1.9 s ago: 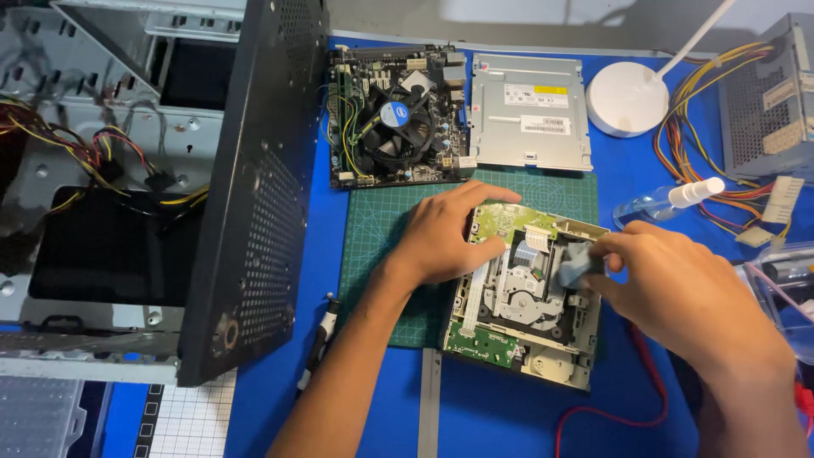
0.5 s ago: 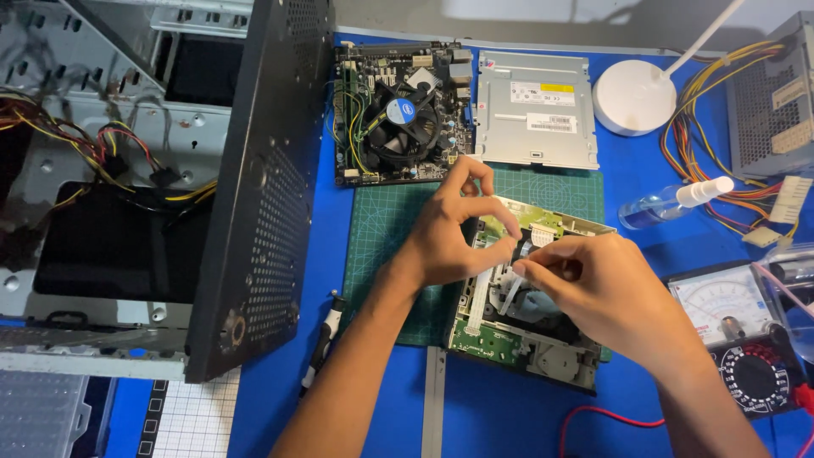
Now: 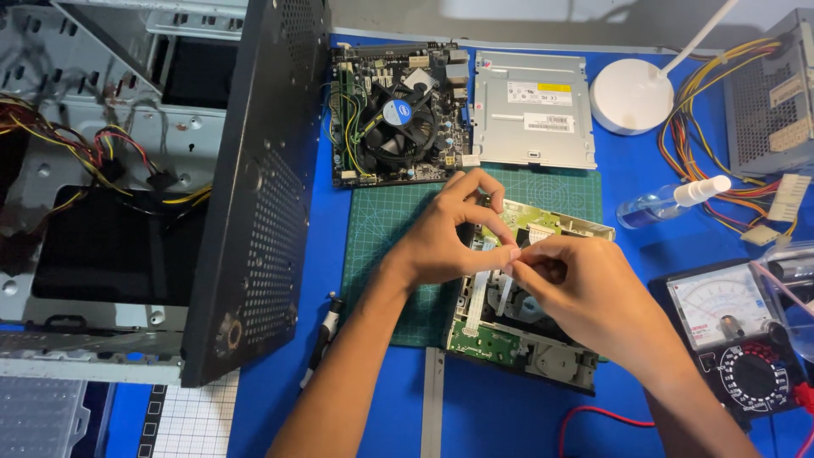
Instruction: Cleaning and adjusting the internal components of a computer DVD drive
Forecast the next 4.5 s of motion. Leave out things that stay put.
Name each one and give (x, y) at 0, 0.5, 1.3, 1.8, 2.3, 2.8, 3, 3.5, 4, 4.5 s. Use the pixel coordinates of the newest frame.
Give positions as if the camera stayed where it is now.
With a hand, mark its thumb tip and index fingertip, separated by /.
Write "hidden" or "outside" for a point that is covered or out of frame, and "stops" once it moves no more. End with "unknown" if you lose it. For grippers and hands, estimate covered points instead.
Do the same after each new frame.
right hand: (516, 265)/(524, 295) (508, 261)/(542, 295) (505, 260)/(512, 288) (505, 266)/(527, 298) (505, 265)/(536, 293) (508, 268)/(526, 298) (510, 269)/(529, 300) (515, 268)/(524, 291) (504, 269)/(537, 300) (509, 265)/(527, 298)

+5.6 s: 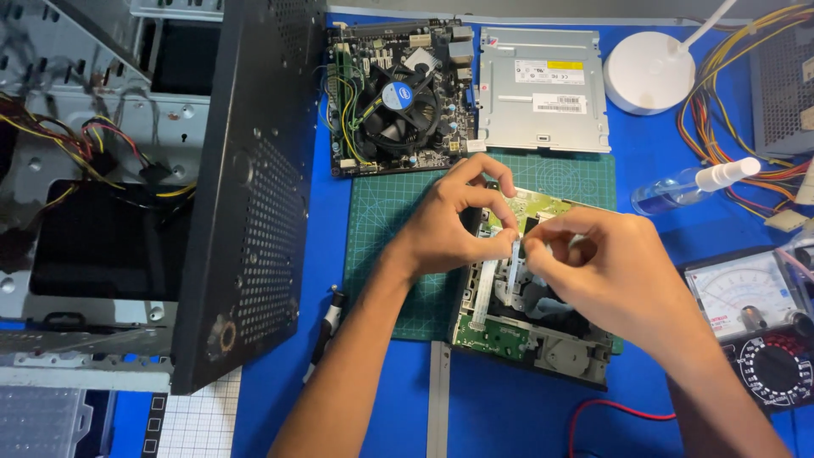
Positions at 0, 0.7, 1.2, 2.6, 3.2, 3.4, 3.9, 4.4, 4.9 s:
left hand: (510, 234)/(507, 237) (510, 235)/(509, 238) (513, 232)/(505, 242) (514, 220)/(508, 234) (510, 232)/(502, 241) (517, 231)/(508, 245) (522, 216)/(526, 227) (512, 206)/(524, 209) (514, 207)/(521, 211)
right hand: (534, 249)/(530, 267) (520, 253)/(549, 284) (513, 258)/(531, 281) (511, 259)/(529, 288) (507, 254)/(494, 265) (512, 252)/(499, 264) (520, 261)/(511, 280) (514, 256)/(517, 291) (520, 256)/(507, 278)

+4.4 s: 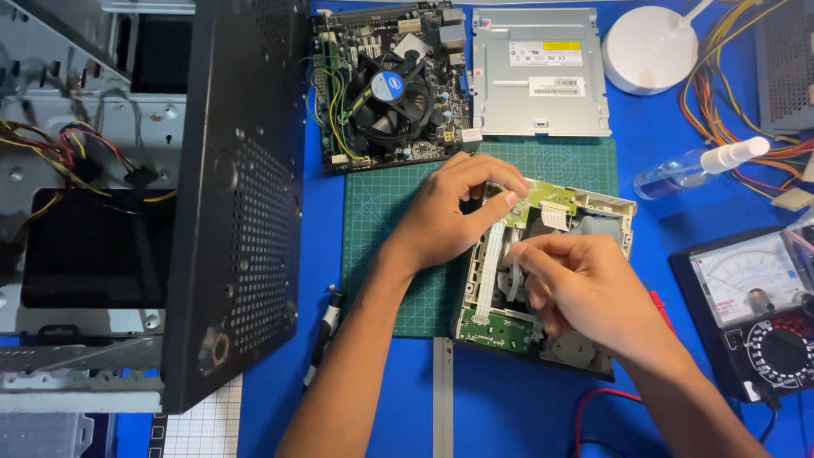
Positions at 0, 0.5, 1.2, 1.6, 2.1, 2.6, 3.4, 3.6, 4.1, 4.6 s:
right hand: (515, 248)/(519, 283) (521, 247)/(508, 270) (523, 246)/(511, 269) (525, 247)/(512, 269) (519, 243)/(510, 269) (520, 244)/(522, 274) (517, 240)/(537, 277) (519, 238)/(527, 267) (520, 238)/(512, 254) (519, 235)/(511, 249)

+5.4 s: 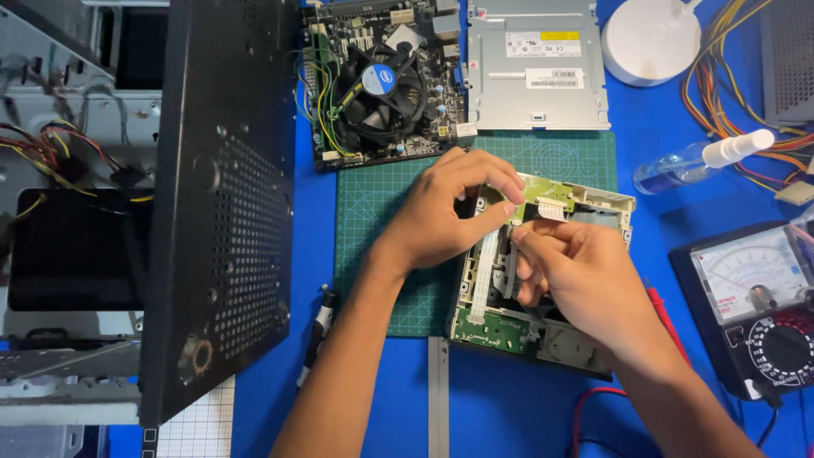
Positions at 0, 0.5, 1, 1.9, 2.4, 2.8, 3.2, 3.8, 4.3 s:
gray-blue cleaning cloth: (596, 220) (596, 220) (581, 267) (504, 207) (514, 183) (506, 181) (500, 179) (490, 189) (532, 192)
left hand: (512, 206)/(515, 207) (507, 200)/(516, 206) (518, 230)/(522, 198) (496, 227)/(520, 169) (515, 232)/(521, 154) (514, 231)/(514, 146) (512, 233)/(512, 144) (513, 233)/(510, 143) (518, 221)/(520, 156)
right hand: (515, 231)/(523, 268) (528, 266)/(515, 253) (571, 298)/(577, 283) (489, 216)/(510, 189) (514, 171)/(543, 176) (495, 196)/(501, 165) (532, 195)/(494, 176) (549, 219)/(493, 179) (561, 208)/(543, 185)

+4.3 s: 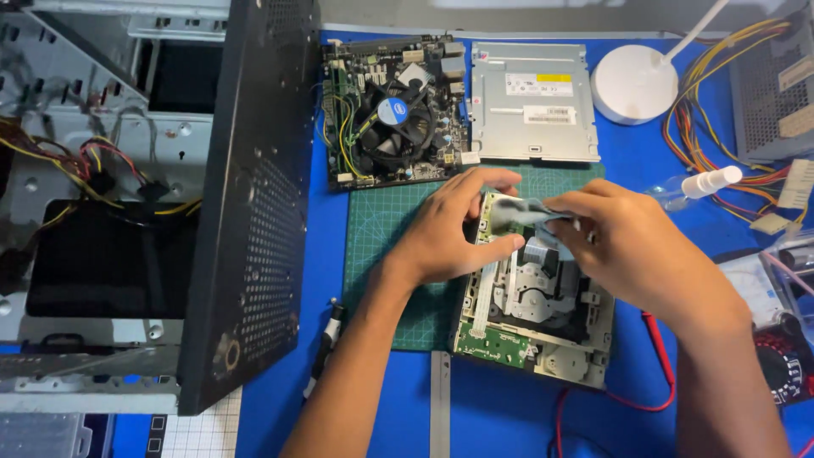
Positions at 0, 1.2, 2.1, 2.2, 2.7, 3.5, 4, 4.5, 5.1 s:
gray-blue cleaning cloth: (529, 216) (529, 208) (540, 217) (544, 219) (548, 219) (551, 225) (580, 282) (545, 287) (549, 261)
left hand: (515, 243)/(518, 184) (503, 222)/(510, 180) (503, 222)/(513, 186) (505, 220)/(514, 190) (500, 222)/(515, 196) (502, 223)/(514, 201) stops
right hand: (554, 232)/(538, 210) (539, 228)/(553, 221) (551, 238)/(566, 232) (556, 239)/(569, 229) (564, 232)/(571, 210) (564, 232)/(568, 242) (610, 269)/(563, 279) (574, 301)/(574, 300) (556, 299)/(569, 278)

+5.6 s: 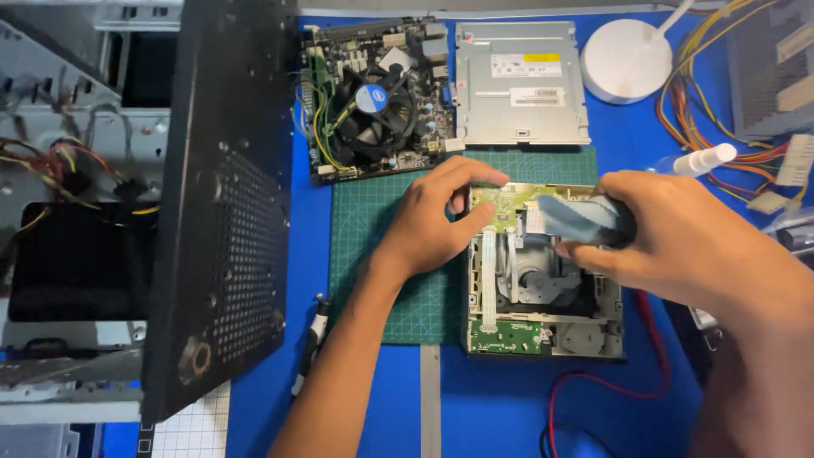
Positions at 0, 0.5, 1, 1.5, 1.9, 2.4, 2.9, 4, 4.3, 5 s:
gray-blue cleaning cloth: (580, 220) (541, 265) (552, 265) (562, 243) (563, 248) (563, 244) (567, 254) (570, 251) (573, 241) (571, 242)
right hand: (569, 250)/(627, 242) (555, 262)/(579, 277) (542, 253)/(554, 240) (545, 251)/(554, 211) (551, 258)/(548, 209) (538, 244)/(543, 209) (559, 243)/(535, 207) (567, 230)/(542, 198) (569, 251)/(548, 195) (567, 240)/(544, 196)

